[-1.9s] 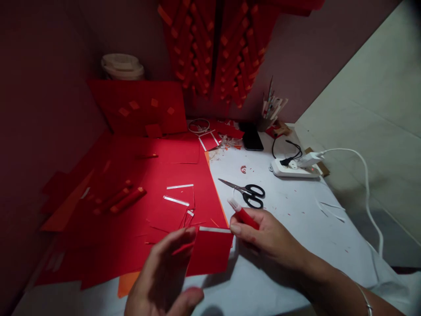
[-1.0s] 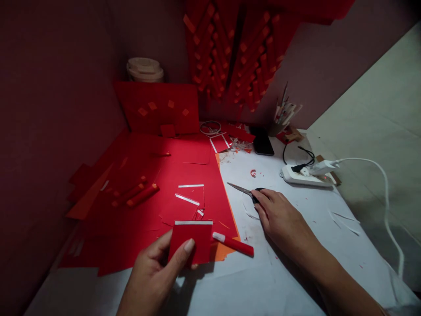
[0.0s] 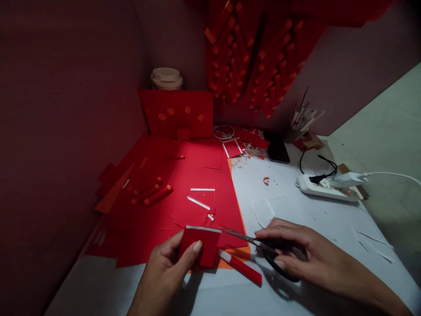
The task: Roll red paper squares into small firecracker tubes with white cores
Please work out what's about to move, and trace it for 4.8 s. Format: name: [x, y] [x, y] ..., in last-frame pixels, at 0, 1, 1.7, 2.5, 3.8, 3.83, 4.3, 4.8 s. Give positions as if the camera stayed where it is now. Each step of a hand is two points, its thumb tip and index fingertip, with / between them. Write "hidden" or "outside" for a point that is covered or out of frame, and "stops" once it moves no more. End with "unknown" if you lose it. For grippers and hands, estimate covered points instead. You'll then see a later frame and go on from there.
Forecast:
red paper square with white tape strip and orange bands: [203, 245] [206, 249] [207, 251] [207, 250] [206, 248] [205, 247] [201, 246] [219, 260]
red marker with white cap: [241, 267] [241, 267] [241, 267] [241, 267] [241, 267] [241, 267] [240, 264] [262, 227]
black-handled scissors: [258, 243] [260, 248] [259, 249] [259, 248] [268, 204] [268, 205] [273, 203] [273, 203]
left hand: [204, 239]/[211, 235] [208, 242]/[217, 243] [206, 242]/[216, 245] [207, 244]/[215, 243] [204, 242]/[197, 224] [204, 243]/[195, 222] [202, 257]/[198, 236] [225, 277]/[221, 249]
right hand: [275, 260]/[253, 240] [276, 263]/[252, 247] [277, 267]/[254, 249] [274, 264]/[251, 245] [276, 214]/[270, 201] [276, 215]/[270, 202] [253, 267]/[261, 263] [263, 235]/[267, 238]

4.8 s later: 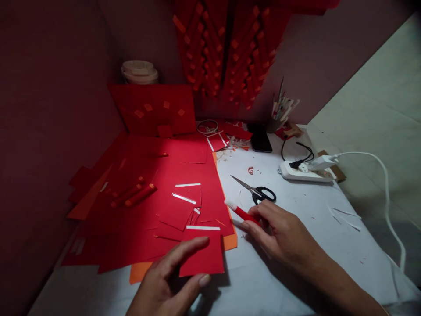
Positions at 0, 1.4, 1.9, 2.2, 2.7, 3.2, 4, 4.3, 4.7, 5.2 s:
red paper square with white tape strip and orange bands: [204, 252] [217, 248] [219, 246] [219, 245] [221, 252] [221, 251] [222, 248] stops
red marker with white cap: [244, 215] [222, 257] [222, 258] [223, 257] [227, 263] [227, 260] hidden hidden hidden hidden
left hand: [209, 267]/[206, 241] [217, 270]/[221, 271] [215, 267]/[220, 262] [215, 263]/[221, 261] [220, 266]/[223, 270] [222, 265]/[223, 273] [223, 257]/[220, 272] [222, 255]/[221, 269] [213, 280]/[225, 270] [209, 275]/[224, 260]
right hand: [246, 223]/[250, 225] [237, 266]/[222, 268] [235, 265]/[222, 265] [235, 269]/[222, 255] [240, 269]/[229, 257] [241, 262]/[229, 259] [239, 264]/[231, 269] [240, 264]/[230, 268] [242, 262]/[229, 266] [238, 257]/[228, 258]

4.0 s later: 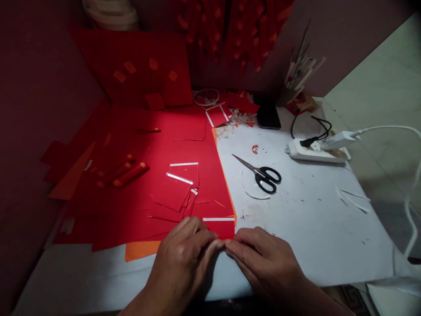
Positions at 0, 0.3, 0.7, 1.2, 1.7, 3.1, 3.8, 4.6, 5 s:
red paper square with white tape strip and orange bands: [219, 230] [219, 229] [218, 232] [218, 230] [218, 228] [226, 231] [222, 220] [221, 227] [218, 228]
red marker with white cap: hidden hidden hidden hidden hidden [206, 226] [215, 223] [219, 238] [221, 236]
left hand: [219, 239]/[216, 253] [219, 237]/[218, 250] [208, 263]/[222, 253] [205, 257]/[221, 242] [211, 246]/[220, 240] [210, 249]/[219, 255] [221, 238]/[230, 226] [212, 246]/[224, 218] [210, 248]/[222, 220]
right hand: [237, 247]/[228, 250] [237, 246]/[227, 248] [240, 244]/[226, 246] [236, 240]/[225, 239] [230, 237]/[225, 235] [234, 240]/[224, 226] [231, 240]/[217, 225] [228, 243]/[219, 237] [224, 243]/[217, 237]

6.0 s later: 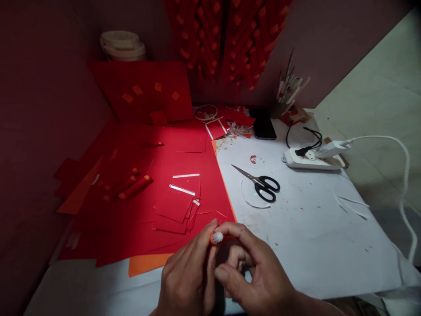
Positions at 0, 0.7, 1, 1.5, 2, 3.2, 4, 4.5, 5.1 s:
red paper square with white tape strip and orange bands: [212, 239] [210, 235] [209, 235] [207, 234] [197, 234] [210, 249] [216, 281] [211, 261] [210, 251]
red marker with white cap: [218, 237] [208, 231] [207, 231] [200, 231] [179, 216] [182, 243] [173, 307] [176, 266] [180, 246]
left hand: [209, 252]/[219, 230] [205, 244]/[213, 231] [205, 243]/[213, 228] [204, 241]/[207, 227] [196, 227]/[195, 223] [209, 252]/[202, 245] [216, 301]/[201, 305] [211, 269]/[198, 263] [203, 251]/[196, 251]
right hand: [215, 275]/[209, 239] [217, 298]/[207, 232] [216, 290]/[205, 234] [219, 275]/[211, 234] [218, 261]/[218, 239] [221, 259]/[224, 248] [226, 293]/[245, 266] [225, 269]/[231, 258] [222, 263]/[229, 238]

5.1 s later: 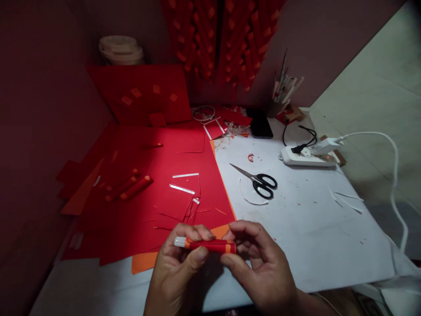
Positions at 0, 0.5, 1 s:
left hand: [204, 245]/[197, 246] [209, 245]/[200, 235] [211, 241]/[212, 234]
right hand: [222, 258]/[228, 233] [227, 257]/[225, 247] [232, 259]/[225, 249]

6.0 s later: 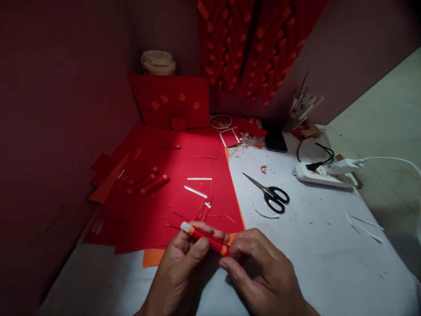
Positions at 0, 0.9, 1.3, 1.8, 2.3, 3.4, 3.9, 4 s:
red paper square with white tape strip and orange bands: [209, 241] [214, 237] [216, 239] [217, 243] [220, 247] [209, 243] [214, 247] [210, 244]
red marker with white cap: [186, 228] [193, 228] [207, 239] [211, 245] [216, 248] [206, 242] [211, 247] [206, 244]
left hand: [210, 237]/[209, 233] [214, 234]/[214, 228] [223, 242]/[226, 232] [221, 245]/[227, 226] [222, 250]/[228, 228] [213, 246]/[219, 230] [218, 252]/[225, 233] [214, 246]/[221, 232]
right hand: [230, 259]/[230, 261] [233, 256]/[226, 246] [235, 262]/[218, 244] [231, 265]/[218, 245] [227, 274]/[219, 247] [209, 306]/[210, 240] [214, 296]/[215, 242] [215, 299]/[214, 244]

